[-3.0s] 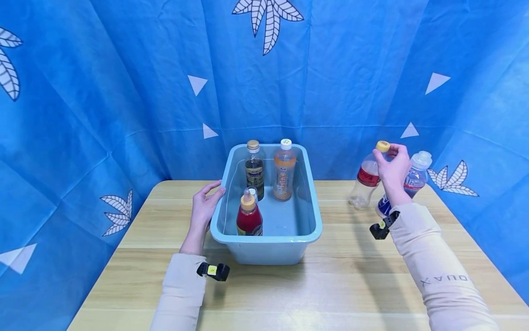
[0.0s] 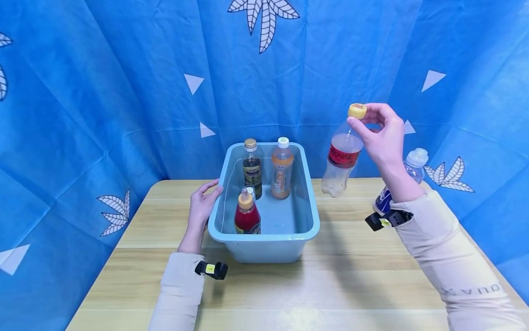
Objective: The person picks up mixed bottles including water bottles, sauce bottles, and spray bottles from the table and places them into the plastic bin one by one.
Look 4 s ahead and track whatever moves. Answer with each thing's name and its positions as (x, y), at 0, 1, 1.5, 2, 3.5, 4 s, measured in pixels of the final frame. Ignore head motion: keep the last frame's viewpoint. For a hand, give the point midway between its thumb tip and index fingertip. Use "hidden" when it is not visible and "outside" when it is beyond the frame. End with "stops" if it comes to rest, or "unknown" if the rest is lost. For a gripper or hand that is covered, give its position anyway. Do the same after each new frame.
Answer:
clear cola bottle with red label and yellow cap: (343, 154) (324, 138) (309, 140) (297, 147) (286, 183) (282, 187)
right hand: (352, 112) (335, 89) (317, 92) (306, 102) (289, 149) (284, 156)

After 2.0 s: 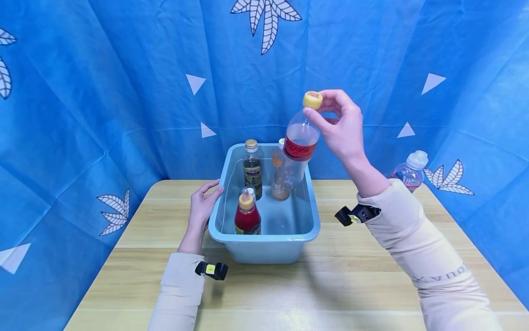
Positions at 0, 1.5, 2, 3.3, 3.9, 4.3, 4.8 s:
clear cola bottle with red label and yellow cap: (299, 148) (287, 183) (283, 188) stops
right hand: (308, 103) (291, 150) (285, 157) (281, 158) (279, 159) (280, 161) (292, 161)

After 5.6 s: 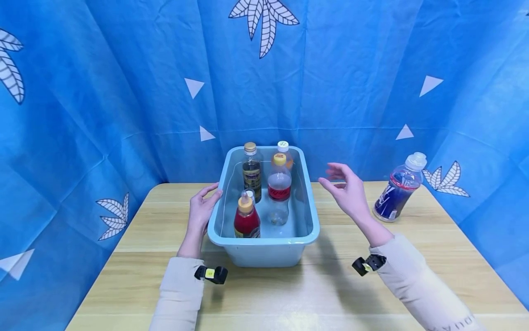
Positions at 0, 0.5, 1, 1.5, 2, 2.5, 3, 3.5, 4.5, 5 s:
right hand: (321, 172) (342, 179) (365, 179) (387, 176) (408, 171) (419, 165) (420, 160) (418, 158) (413, 159) (411, 159)

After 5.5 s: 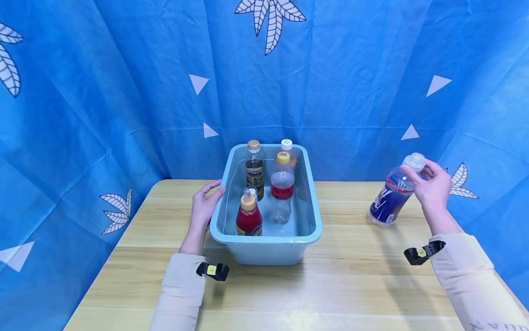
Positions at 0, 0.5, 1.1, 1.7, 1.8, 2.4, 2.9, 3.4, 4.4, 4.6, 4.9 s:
sports drink bottle with blue label: (395, 190) (388, 191) (379, 189) (370, 186) (368, 187) (359, 180) (351, 171) (338, 168) (309, 170) (303, 172) (296, 176)
right hand: (409, 161) (403, 160) (391, 157) (382, 150) (381, 149) (373, 135) (364, 124) (351, 119) (316, 121) (308, 124) (299, 129)

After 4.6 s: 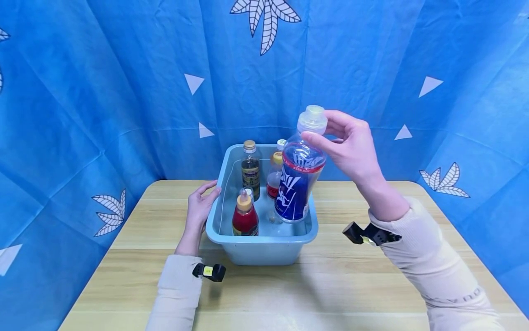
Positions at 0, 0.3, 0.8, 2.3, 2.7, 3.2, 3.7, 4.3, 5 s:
sports drink bottle with blue label: (299, 172) (291, 177) (285, 186) (279, 211) (279, 215) stops
right hand: (304, 124) (294, 130) (284, 143) (275, 182) (275, 189) stops

